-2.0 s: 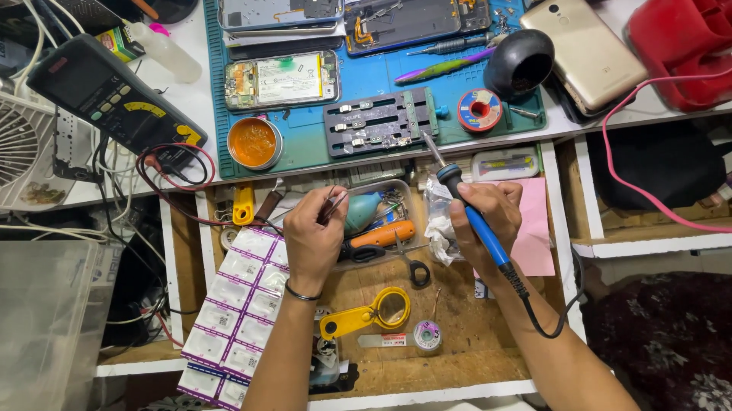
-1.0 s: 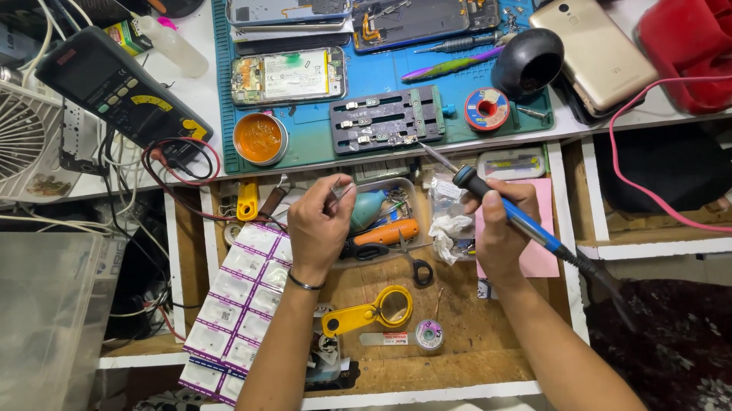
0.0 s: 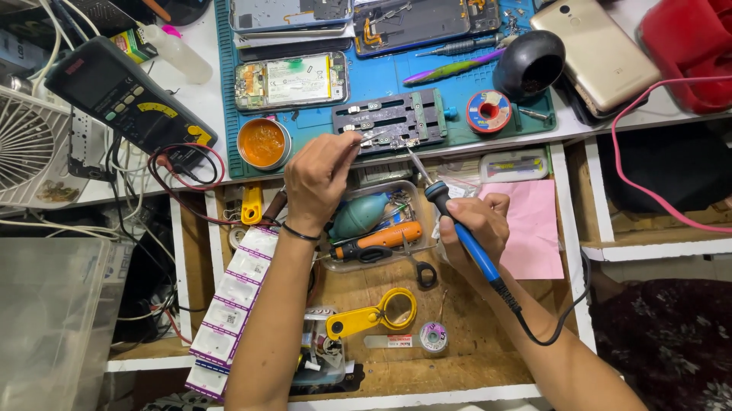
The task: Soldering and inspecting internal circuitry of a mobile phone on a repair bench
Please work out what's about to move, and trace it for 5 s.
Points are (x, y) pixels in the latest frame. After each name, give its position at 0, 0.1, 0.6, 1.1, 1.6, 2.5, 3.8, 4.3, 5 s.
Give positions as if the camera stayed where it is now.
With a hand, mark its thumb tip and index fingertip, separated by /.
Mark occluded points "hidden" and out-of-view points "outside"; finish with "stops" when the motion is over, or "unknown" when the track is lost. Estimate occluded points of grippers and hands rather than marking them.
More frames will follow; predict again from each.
left hand: (356, 148)/(362, 141) (354, 147)/(359, 140) (353, 148)/(357, 142) (354, 148)/(358, 142) (353, 149)/(357, 143) (353, 148)/(358, 142) (368, 140)/(379, 138) stops

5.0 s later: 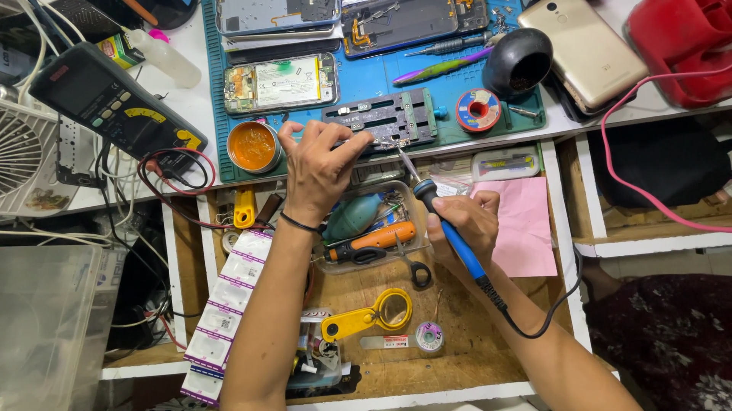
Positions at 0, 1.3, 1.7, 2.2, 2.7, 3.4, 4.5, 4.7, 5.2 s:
blue soldering iron: (446, 225) (446, 225) (447, 227) (447, 226) (454, 236) (522, 208) (491, 203) stops
metal tweezers: hidden hidden hidden hidden (363, 144) hidden (346, 139) stops
left hand: (358, 141)/(368, 141) (360, 140)/(367, 142) (360, 140)/(367, 142) (361, 140)/(368, 142) (354, 138)/(362, 138) (389, 150)/(399, 140) (335, 149)/(341, 139) stops
right hand: (424, 217)/(428, 204) (425, 217)/(428, 204) (425, 218)/(428, 204) (426, 216)/(429, 205) (438, 226)/(437, 216) (507, 193)/(502, 188) (476, 191)/(471, 184) stops

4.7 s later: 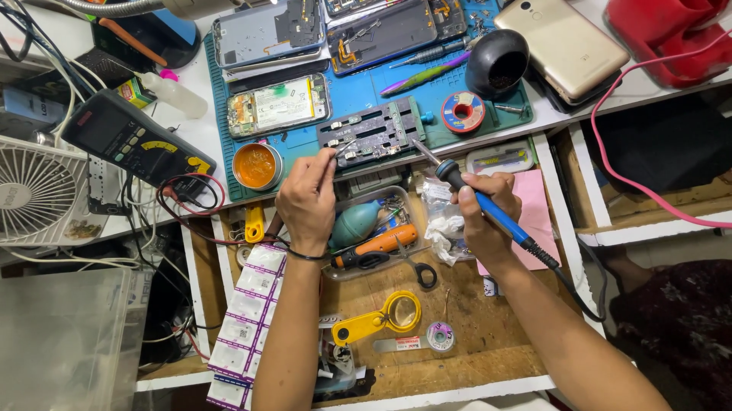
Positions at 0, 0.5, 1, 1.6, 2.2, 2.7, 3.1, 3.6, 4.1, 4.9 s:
blue soldering iron: (482, 200) (482, 204) (448, 224) (462, 215) (453, 224) (440, 221) (438, 222) (459, 236) (437, 239) (404, 243)
metal tweezers: (339, 152) (338, 152) (354, 153) (350, 144) (357, 146) (363, 147) (364, 148) (357, 141) (350, 137) (342, 135)
left hand: (330, 161)/(334, 151) (329, 162)/(334, 152) (346, 156)/(357, 151) (345, 149)/(352, 142) (351, 143)/(358, 138) (356, 148)/(362, 145) (356, 149)/(362, 146) (349, 146)/(354, 140) (342, 140)/(347, 136) (339, 140)/(342, 130)
right hand: (465, 190)/(461, 183) (466, 195)/(461, 187) (427, 215)/(428, 202) (437, 209)/(437, 193) (434, 213)/(443, 205) (422, 211)/(432, 204) (419, 215)/(430, 205) (443, 231)/(456, 220) outside (389, 233)/(387, 225)

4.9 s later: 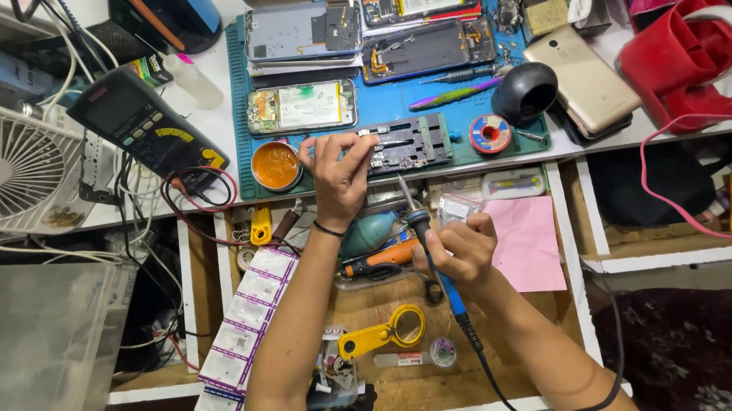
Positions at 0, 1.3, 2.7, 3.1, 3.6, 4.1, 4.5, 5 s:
blue soldering iron: (435, 255) (446, 243) stops
metal tweezers: (376, 143) (381, 150) (393, 161) stops
left hand: (372, 148)/(377, 138) (374, 151)/(382, 146) (383, 158)/(390, 159) stops
right hand: (420, 244)/(419, 236) (435, 234)/(429, 225) (439, 225)/(430, 222) (437, 233)/(430, 222) (440, 227)/(428, 221) stops

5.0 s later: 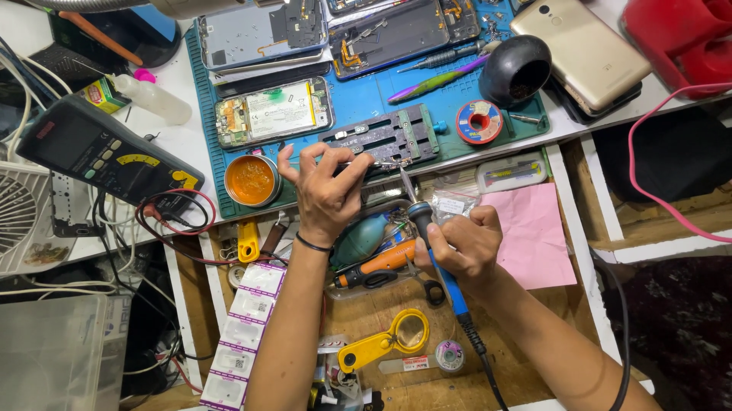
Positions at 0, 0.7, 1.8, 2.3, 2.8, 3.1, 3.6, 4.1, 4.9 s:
blue soldering iron: (436, 249) (436, 249) (437, 249) (437, 249) (437, 251) (437, 249) (437, 249) (439, 251) (562, 231)
left hand: (360, 163)/(370, 163) (360, 163)/(370, 163) (360, 163)/(369, 163) (360, 162)/(368, 164) (360, 163)/(368, 163) (360, 162)/(369, 164) (360, 162)/(367, 164) (359, 162)/(367, 163) (348, 162)/(355, 158)
right hand: (427, 233)/(413, 230) (419, 243)/(415, 230) (423, 237)/(415, 230) (422, 238)/(417, 230) (424, 238)/(414, 233) (422, 238)/(415, 230) (422, 237)/(417, 230) (424, 239)/(417, 233) (548, 218)/(557, 208)

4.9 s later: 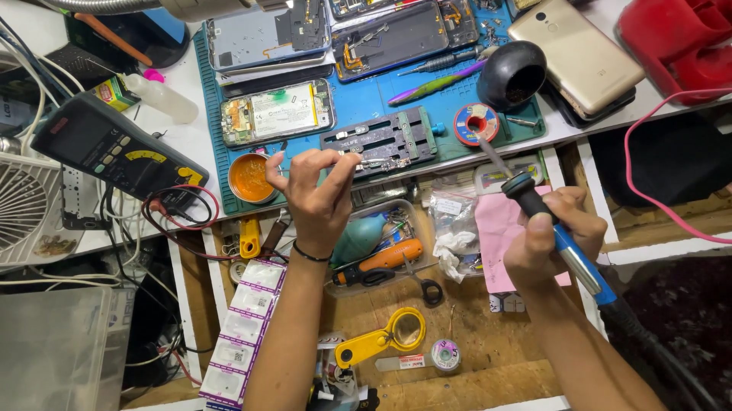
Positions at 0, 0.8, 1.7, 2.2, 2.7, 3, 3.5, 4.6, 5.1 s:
blue soldering iron: (555, 231) (577, 239) (554, 218) (543, 204) (541, 205) (536, 204) stops
metal tweezers: (359, 163) (455, 333) stops
yellow magnifying glass: (383, 338) (383, 345) (385, 212) (384, 205) stops
left hand: (349, 161)/(356, 157) (416, 342)/(428, 319) (397, 233)/(374, 212) (395, 228)/(372, 211) (403, 230)/(376, 212) stops
right hand: (541, 217)/(551, 208) (564, 227)/(579, 219) (546, 222)/(570, 210) (542, 221)/(565, 214) (541, 222)/(564, 215) (535, 220)/(557, 212) stops

